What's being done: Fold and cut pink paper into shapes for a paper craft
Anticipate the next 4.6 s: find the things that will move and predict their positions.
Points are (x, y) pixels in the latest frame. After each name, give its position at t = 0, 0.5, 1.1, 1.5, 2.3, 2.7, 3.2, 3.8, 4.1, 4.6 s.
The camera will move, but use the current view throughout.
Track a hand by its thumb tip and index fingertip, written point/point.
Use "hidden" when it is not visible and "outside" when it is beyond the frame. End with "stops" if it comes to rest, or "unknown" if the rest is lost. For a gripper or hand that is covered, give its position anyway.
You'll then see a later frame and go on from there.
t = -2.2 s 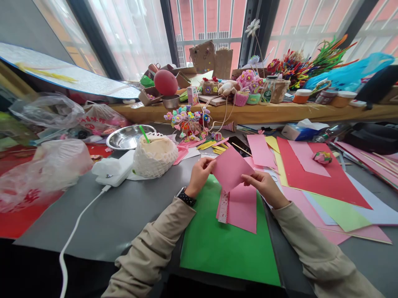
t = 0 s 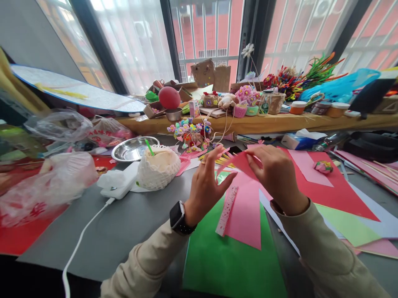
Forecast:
pink paper sheet: (241, 163) (252, 151) (251, 162) (253, 163) (254, 162) (254, 162) (254, 163) (245, 206) (245, 208) (247, 212)
left hand: (235, 174)/(226, 149) (245, 158)/(244, 157) (246, 164)/(246, 164) (246, 163)/(248, 162) (247, 163)/(249, 159) (246, 162)/(248, 158) (247, 164)/(249, 159) (245, 187)/(246, 192) (247, 189)/(249, 192) (247, 189)/(252, 192)
right hand: (248, 156)/(245, 154) (253, 157)/(250, 154) (257, 164)/(250, 159) (259, 164)/(253, 160) (259, 163)/(253, 158) (258, 162)/(252, 157) (260, 164)/(252, 159) (253, 187)/(250, 192) (255, 189)/(251, 194) (256, 189)/(253, 195)

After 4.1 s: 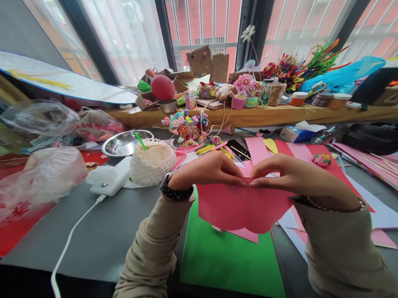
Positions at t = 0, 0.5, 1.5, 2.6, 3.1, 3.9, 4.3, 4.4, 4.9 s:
pink paper sheet: (244, 205) (245, 209) (243, 197) (231, 180) stops
left hand: (245, 185)/(248, 187) (245, 185)/(251, 188) (243, 177)/(244, 179) (215, 170)/(215, 170) (218, 175)/(216, 173) (219, 176)/(217, 174) (219, 172)/(218, 170) (218, 171)/(217, 169) (215, 172)/(214, 170)
right hand: (254, 185)/(250, 190) (255, 185)/(251, 191) (251, 177)/(248, 181) (255, 174)/(256, 178) (253, 177)/(252, 178) (256, 175)/(255, 178) (253, 174)/(253, 177) (253, 174)/(251, 173) (251, 176)/(252, 177)

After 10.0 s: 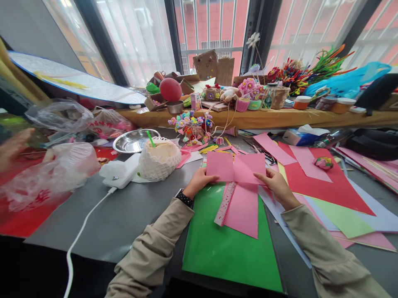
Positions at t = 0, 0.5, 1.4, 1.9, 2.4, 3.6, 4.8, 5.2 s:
pink paper sheet: (235, 167) (237, 166) (237, 165) (266, 159) (253, 165) (231, 173) (234, 187) (234, 187)
left hand: (221, 178)/(218, 175) (220, 176)/(217, 174) (219, 173)/(218, 171) (215, 167)/(213, 173) (217, 166)/(216, 162) (226, 173)/(229, 175) (231, 182)/(230, 186) (231, 183)/(230, 187)
right hand: (255, 174)/(254, 172) (256, 173)/(254, 169) (254, 173)/(254, 172) (265, 167)/(265, 167) (256, 170)/(254, 169) (239, 180)/(228, 165) (237, 176)/(235, 178) (237, 176)/(236, 179)

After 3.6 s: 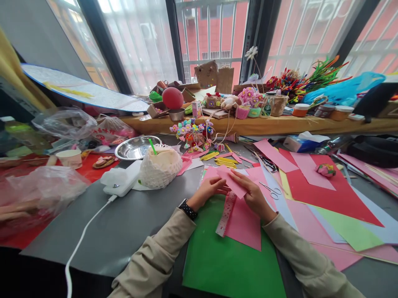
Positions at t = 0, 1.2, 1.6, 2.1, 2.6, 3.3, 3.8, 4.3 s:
pink paper sheet: (233, 180) (236, 195) (236, 195) (236, 194) (236, 192) (238, 197) (243, 203) (240, 204)
left hand: (228, 180)/(231, 182) (233, 190)/(232, 193) (233, 190)/(232, 195) (233, 188)/(231, 191) (232, 187)/(231, 190) (231, 188)/(229, 190) (232, 195)/(229, 197) (231, 192)/(228, 194)
right hand: (241, 187)/(230, 173) (239, 183)/(236, 185) (239, 183)/(238, 186) (238, 184)/(238, 186) (237, 187)/(239, 191) (238, 184)/(240, 189) (235, 188)/(235, 190) (234, 194)/(236, 199)

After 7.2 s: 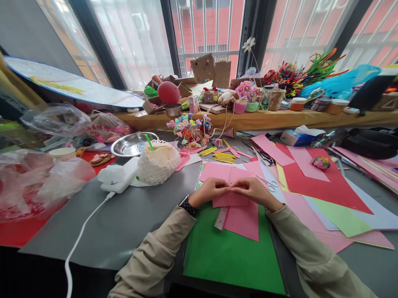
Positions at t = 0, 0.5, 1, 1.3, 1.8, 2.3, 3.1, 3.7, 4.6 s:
pink paper sheet: (231, 198) (238, 187) (233, 194) (232, 196) (228, 185) (232, 190) (233, 193) (233, 191) (236, 188)
left hand: (232, 188)/(231, 193) (221, 176)/(221, 181) (230, 188)/(231, 191) (230, 188)/(229, 192) (223, 178)/(224, 180) (227, 182)/(228, 185) (228, 184)/(228, 188) (227, 184)/(227, 187) (221, 175)/(223, 176)
right hand: (234, 188)/(232, 190) (243, 180)/(242, 183) (237, 187)/(234, 190) (235, 187)/(233, 191) (246, 177)/(245, 181) (235, 182)/(233, 189) (236, 184)/(234, 188) (243, 175)/(241, 180) (238, 181)/(236, 184)

